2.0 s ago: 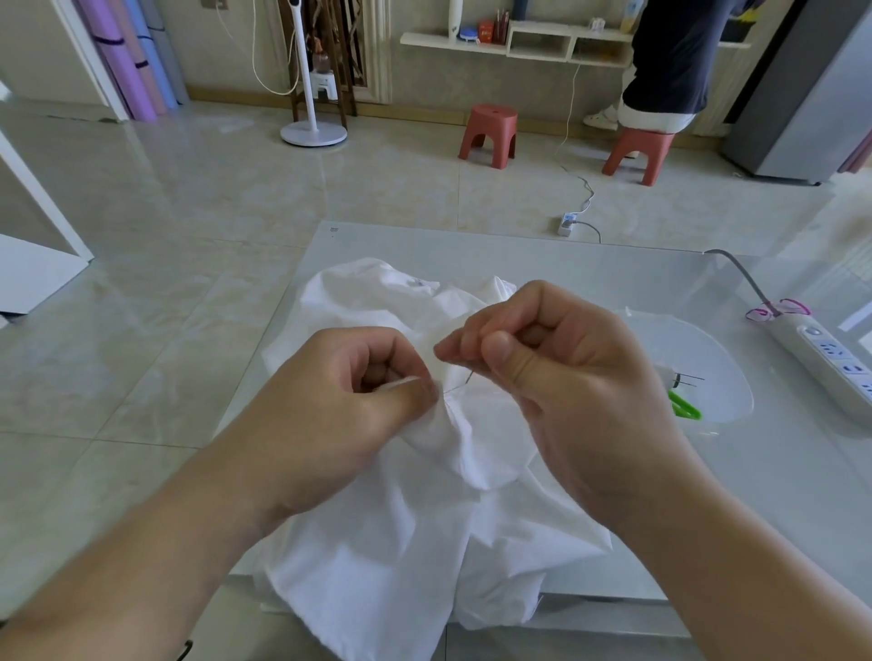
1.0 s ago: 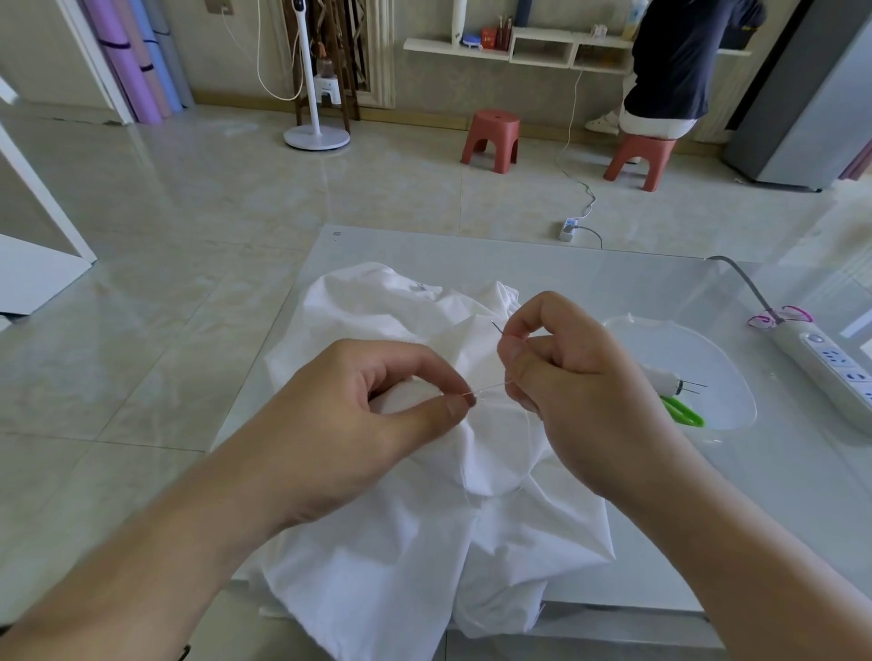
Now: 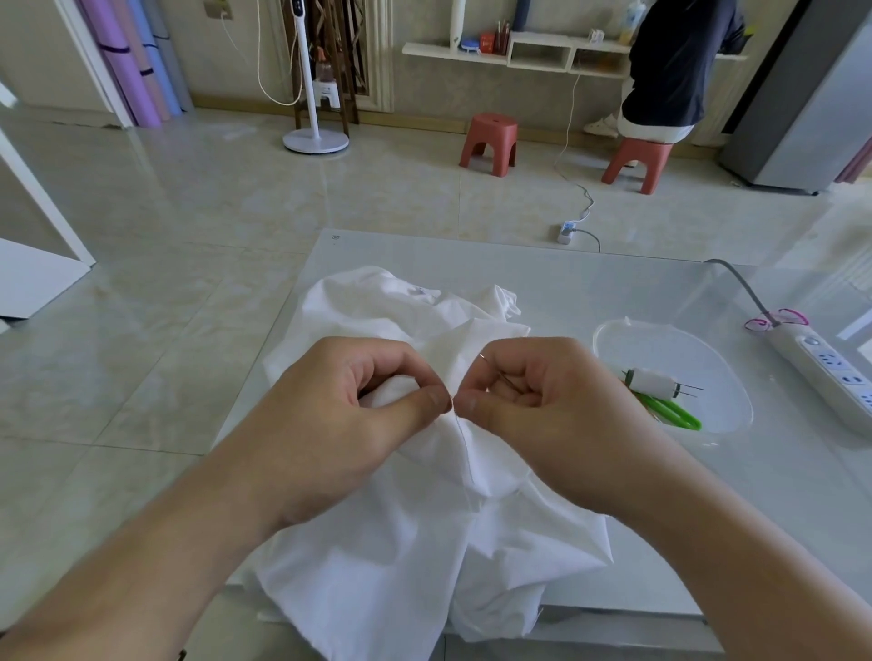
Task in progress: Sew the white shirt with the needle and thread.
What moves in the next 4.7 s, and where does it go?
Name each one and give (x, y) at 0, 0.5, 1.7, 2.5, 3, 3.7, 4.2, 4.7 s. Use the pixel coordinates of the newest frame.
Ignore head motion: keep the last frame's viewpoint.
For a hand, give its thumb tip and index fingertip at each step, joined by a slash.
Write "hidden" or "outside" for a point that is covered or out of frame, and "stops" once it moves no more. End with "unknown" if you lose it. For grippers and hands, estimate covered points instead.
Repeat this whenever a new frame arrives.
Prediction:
sewing needle with white thread: (485, 358) (493, 388) hidden hidden hidden hidden hidden (517, 398)
left hand: (444, 392)/(447, 406) (446, 392)/(446, 410) (445, 390)/(444, 408) (439, 392)/(437, 416) (440, 390)/(440, 408) (446, 385)/(436, 405) (429, 382)/(426, 404) (424, 375)/(421, 396)
right hand: (461, 397)/(475, 422) (473, 409)/(486, 433) (491, 395)/(510, 417) (528, 395)/(512, 398) (482, 399)/(496, 420) (504, 405)/(509, 425) (527, 430)/(519, 444) (559, 441)/(537, 446)

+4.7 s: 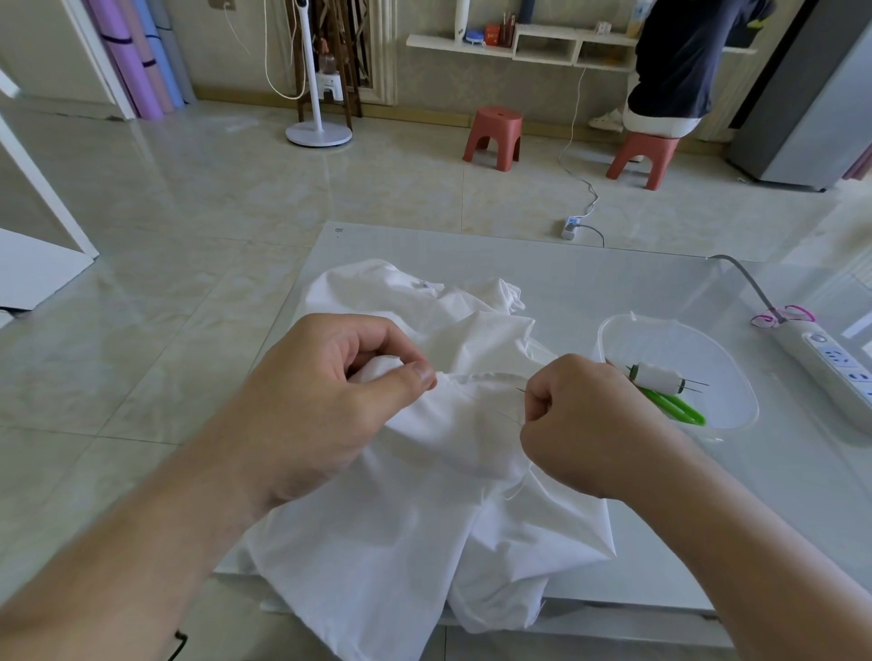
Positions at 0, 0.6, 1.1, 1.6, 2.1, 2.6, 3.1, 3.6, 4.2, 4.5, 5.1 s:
sewing needle with white thread: (522, 391) hidden hidden hidden (522, 371) (530, 363) (530, 361) (505, 365) (472, 370) (473, 381) (466, 382)
left hand: (430, 367)/(426, 388) (429, 356)/(433, 334) (462, 400)/(470, 366) (463, 381)/(447, 394) (446, 381)/(457, 402) (444, 369)/(452, 395) (456, 354)/(447, 401) (434, 367)/(454, 390) (430, 367)/(449, 389) (440, 365)/(453, 390) (435, 371)/(452, 397)
right hand: (564, 435)/(542, 440) (580, 417)/(557, 402) (472, 376)/(474, 409) (492, 362)/(498, 395) (454, 399)/(476, 393) (485, 371)/(486, 399) (489, 366)/(488, 396) (528, 365)/(541, 376) (481, 379)/(499, 395) (476, 393)/(495, 408) (483, 384)/(486, 401)

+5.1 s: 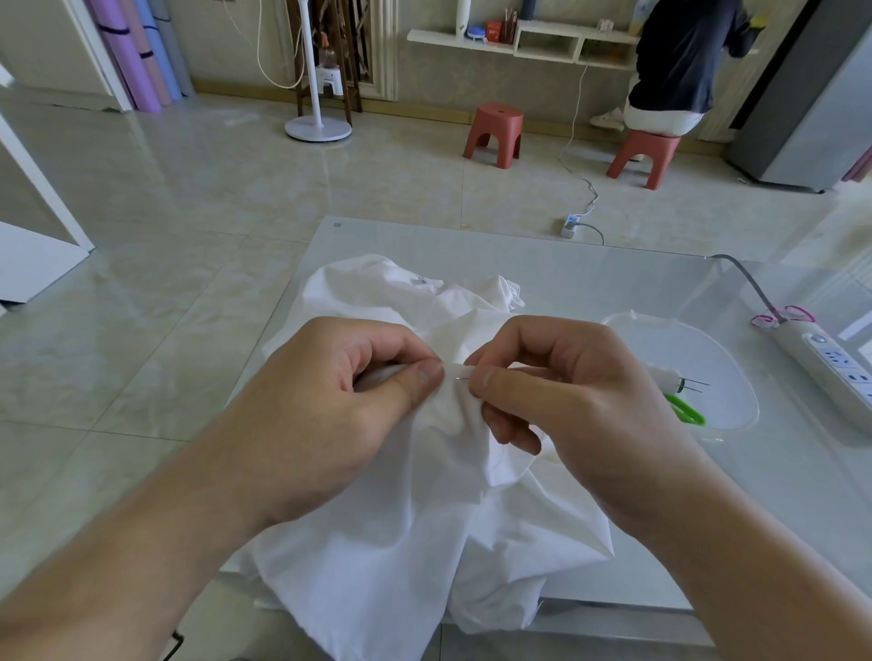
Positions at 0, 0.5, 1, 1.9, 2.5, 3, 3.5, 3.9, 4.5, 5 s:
sewing needle with white thread: (465, 379) (466, 383) (467, 386) (463, 386) (460, 384) (459, 379) (462, 371) (465, 376) (446, 358) (447, 376)
left hand: (433, 368)/(450, 394) (438, 365)/(448, 400) (439, 373)/(448, 409) (440, 366)/(443, 403) (445, 386)/(441, 400) (450, 380)/(442, 396) (449, 375)/(451, 375) (453, 380)/(460, 381) (461, 379)/(454, 380) (487, 386)/(471, 395)
right hand: (481, 381)/(485, 398) (478, 386)/(489, 401) (471, 383)/(485, 401) (469, 397)/(481, 406) (467, 407)/(477, 412) (464, 398)/(469, 406) (492, 393)/(479, 387) (487, 401)/(479, 393) (475, 391)/(476, 381) (453, 384)/(455, 376)

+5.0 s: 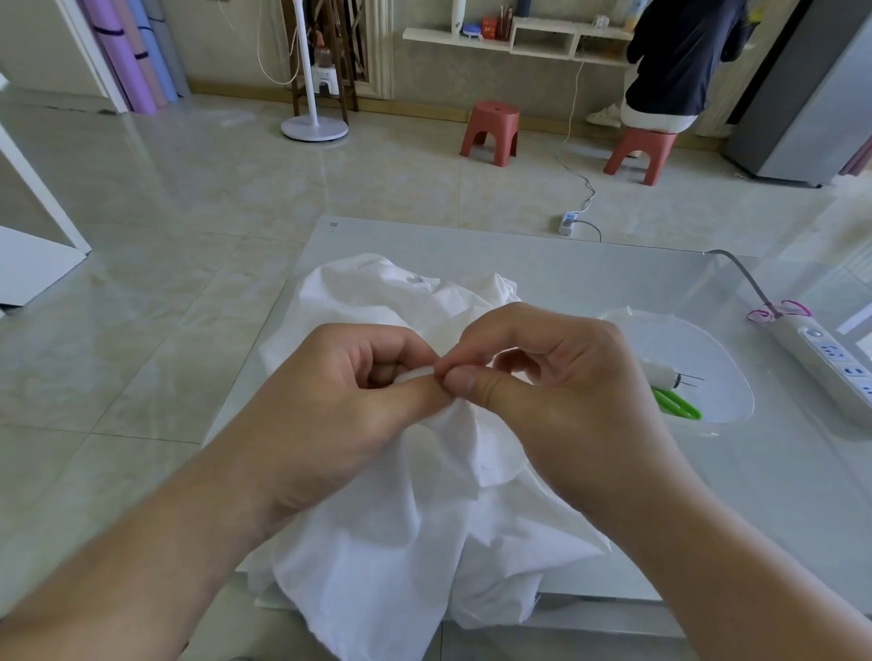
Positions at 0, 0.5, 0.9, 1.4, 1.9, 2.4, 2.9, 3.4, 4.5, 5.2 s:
sewing needle with white thread: (441, 373) (534, 310) (511, 316) (520, 307) hidden hidden hidden hidden hidden hidden
left hand: (481, 383)/(466, 392) (428, 378)/(423, 401) (465, 387)/(483, 385) (442, 377)/(452, 398) (443, 373)/(450, 396) (443, 374)/(450, 393) (438, 369)/(446, 391) (429, 366)/(439, 390) (420, 364)/(441, 358) (454, 392)/(460, 356)
right hand: (448, 382)/(449, 373) (545, 311)/(544, 326) (526, 324)/(525, 342) (543, 318)/(528, 323) (491, 377)/(506, 389) (448, 392)/(458, 407) (511, 367)/(497, 344) (550, 364)/(550, 376) (545, 406)/(557, 412) (467, 367)/(484, 414)

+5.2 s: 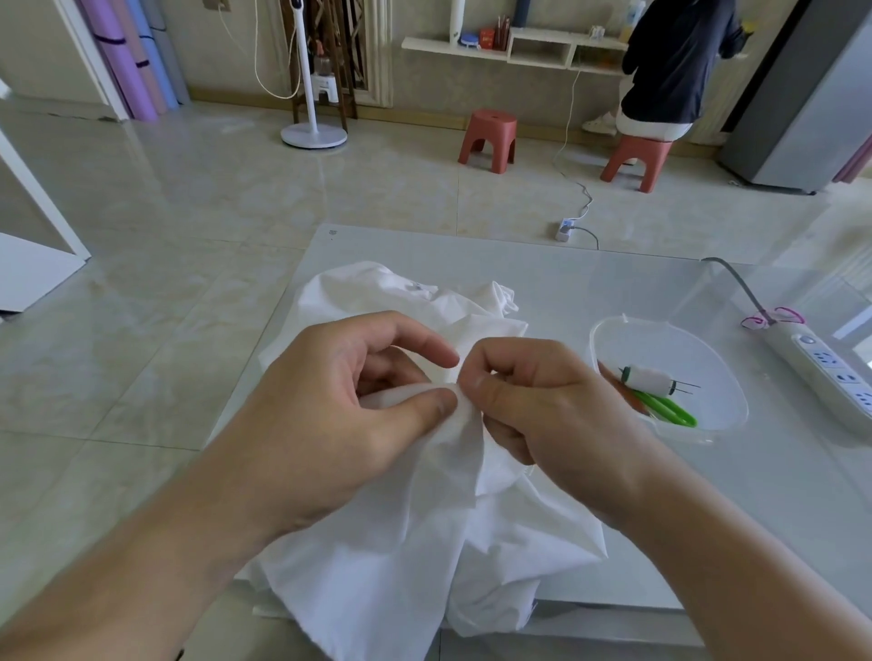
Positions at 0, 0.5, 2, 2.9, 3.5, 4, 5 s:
sewing needle with white thread: hidden hidden (491, 343) (463, 410) (466, 389) (464, 392) (454, 392)
left hand: (451, 401)/(456, 365) (445, 392)/(451, 403) (438, 383)/(450, 387) (448, 394)/(459, 393) (443, 395)/(452, 397) (445, 393)/(449, 402) (439, 390)/(440, 407)
right hand: (464, 376)/(480, 422) (478, 365)/(492, 409) (493, 361)/(509, 378) (473, 414)/(486, 416) (478, 396)/(491, 409) (475, 395)/(494, 410) (463, 393)/(490, 412)

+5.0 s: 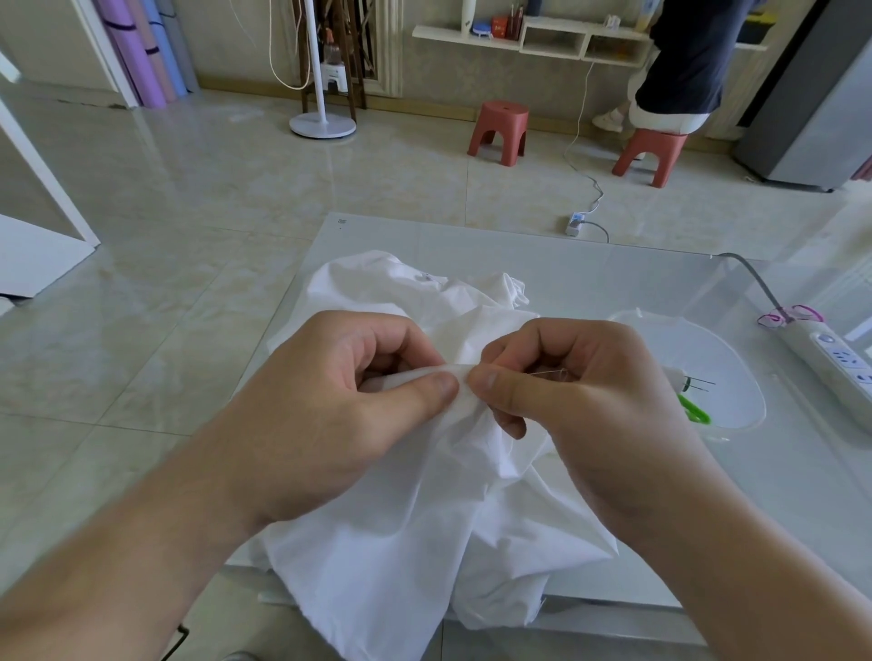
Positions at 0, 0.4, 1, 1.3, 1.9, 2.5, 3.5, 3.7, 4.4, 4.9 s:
sewing needle with white thread: (467, 382) (473, 379) (475, 373) (465, 363) (462, 362) (449, 350) (498, 350) (571, 269) (535, 300) (522, 336)
left hand: (453, 379)/(454, 396) (449, 377)/(446, 393) (474, 376)/(460, 397) (461, 367)/(454, 382) (461, 368)/(456, 379) (474, 376)/(459, 371) (462, 387)/(448, 410) (453, 380)/(438, 406) (484, 387)/(499, 406) (469, 379)/(477, 406)
right hand: (477, 383)/(504, 403) (472, 399)/(497, 406) (455, 404)/(494, 402) (476, 383)/(477, 393) (487, 392)/(474, 381) (482, 390)/(477, 375) (506, 346)/(506, 343) (558, 311)/(553, 318) (548, 318)/(544, 334) (544, 363)/(521, 340)

